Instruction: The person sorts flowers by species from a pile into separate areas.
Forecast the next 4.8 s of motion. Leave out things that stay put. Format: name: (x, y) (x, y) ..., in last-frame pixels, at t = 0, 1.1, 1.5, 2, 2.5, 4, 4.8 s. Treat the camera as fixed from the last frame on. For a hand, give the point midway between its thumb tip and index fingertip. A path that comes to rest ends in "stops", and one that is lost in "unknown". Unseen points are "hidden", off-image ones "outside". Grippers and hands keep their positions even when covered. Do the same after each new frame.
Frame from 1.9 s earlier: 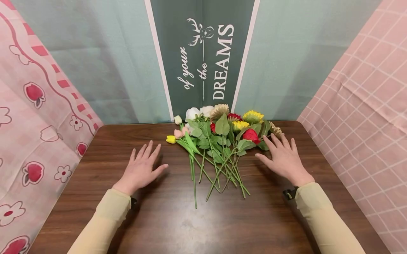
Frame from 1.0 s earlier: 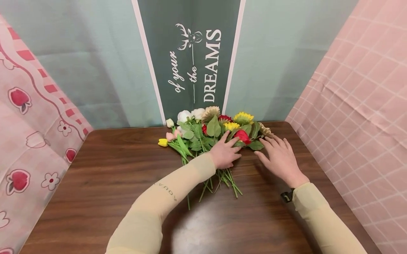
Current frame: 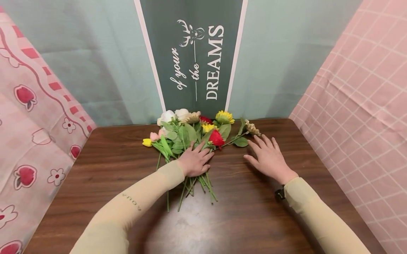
pile of artificial flowers: (184, 146) (119, 141) stops
beige gerbera daisy: (240, 135) (240, 135) (240, 135) (212, 136) (177, 128) (128, 121) (128, 121)
pink tulip: (164, 149) (98, 146) (97, 147) stops
red rose: (212, 143) (144, 141) (140, 147) stops
yellow gerbera daisy: (222, 126) (161, 126) stops
yellow gerbera daisy: (206, 133) (142, 130) stops
left hand: (216, 160) (146, 155) (163, 152) (217, 151) (185, 147) (82, 157) (99, 156)
right hand: (251, 149) (205, 157) (214, 157) unknown

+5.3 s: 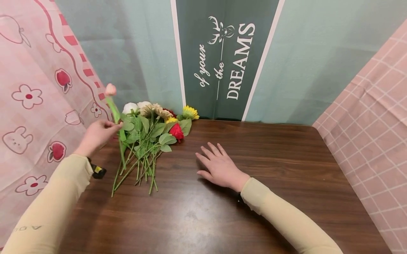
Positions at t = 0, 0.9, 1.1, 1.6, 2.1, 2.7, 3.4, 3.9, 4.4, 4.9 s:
pink tulip: (119, 127) (223, 132) (224, 134) (259, 142) (313, 153) stops
left hand: (123, 129) (229, 136) (229, 138) (247, 157) unknown
right hand: (200, 164) (226, 153) (227, 154) (269, 156) (324, 166) (323, 166) (323, 166) (323, 165) (270, 155) (186, 164)

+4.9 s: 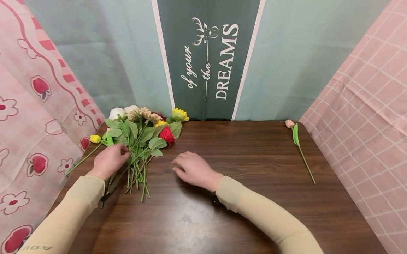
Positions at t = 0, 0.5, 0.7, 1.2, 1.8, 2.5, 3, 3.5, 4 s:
beige gerbera daisy: (149, 124) (146, 129) (146, 129) (147, 127) (207, 123) (235, 130) (267, 140) stops
left hand: (130, 154) (127, 160) (128, 160) (142, 153) (206, 153) (231, 171) (253, 187) (250, 187) (247, 185)
right hand: (176, 167) (180, 168) (185, 167) (190, 159) (207, 138) (240, 141) (273, 148) (271, 151) (273, 148)

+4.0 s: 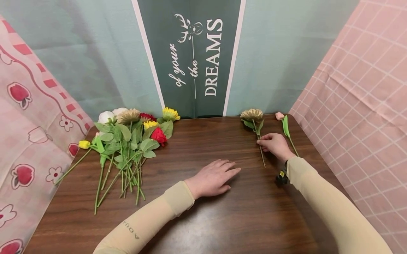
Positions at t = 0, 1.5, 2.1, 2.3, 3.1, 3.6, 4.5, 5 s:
red rose: (146, 149) (146, 149) (146, 149) (144, 149) (133, 149) (157, 136) (205, 141) (209, 142)
left hand: (240, 180) (126, 152) (126, 152) (126, 154) (128, 156) (162, 141) (210, 139) (209, 142)
right hand: (264, 141) (197, 165) (156, 173) (159, 174) (163, 173) (182, 162) (212, 165) (216, 163)

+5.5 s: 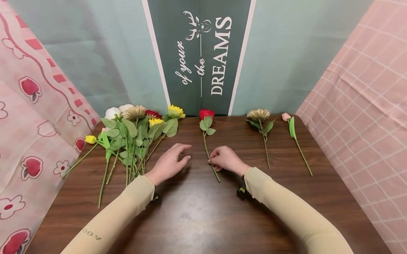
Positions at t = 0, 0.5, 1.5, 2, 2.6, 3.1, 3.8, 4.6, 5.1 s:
yellow gerbera daisy: (163, 135) (163, 135) (163, 137) (167, 139) (177, 129) (211, 132) (224, 131) (261, 138) (260, 140)
left hand: (194, 152) (192, 155) (153, 155) (156, 155) (174, 149) (208, 154) (224, 165) (255, 192) (250, 192)
right hand: (213, 163) (216, 161) (181, 158) (183, 159) (199, 144) (211, 134) (226, 135) (269, 142) (267, 145)

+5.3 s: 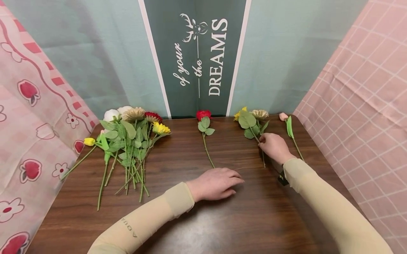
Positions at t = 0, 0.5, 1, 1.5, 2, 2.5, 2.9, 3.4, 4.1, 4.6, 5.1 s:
yellow gerbera daisy: (151, 145) (151, 145) (151, 145) (151, 145) (149, 148) (155, 145) (187, 138) (205, 136) (253, 127) (255, 136) (253, 138)
left hand: (245, 189) (228, 177) (161, 160) (140, 169) (139, 170) (151, 164) (184, 160) (201, 164) (245, 177) (253, 179) (250, 180)
right hand: (265, 143) (260, 138) (208, 153) (157, 163) (157, 162) (174, 150) (189, 142) (205, 138) (256, 128) (259, 137) (259, 139)

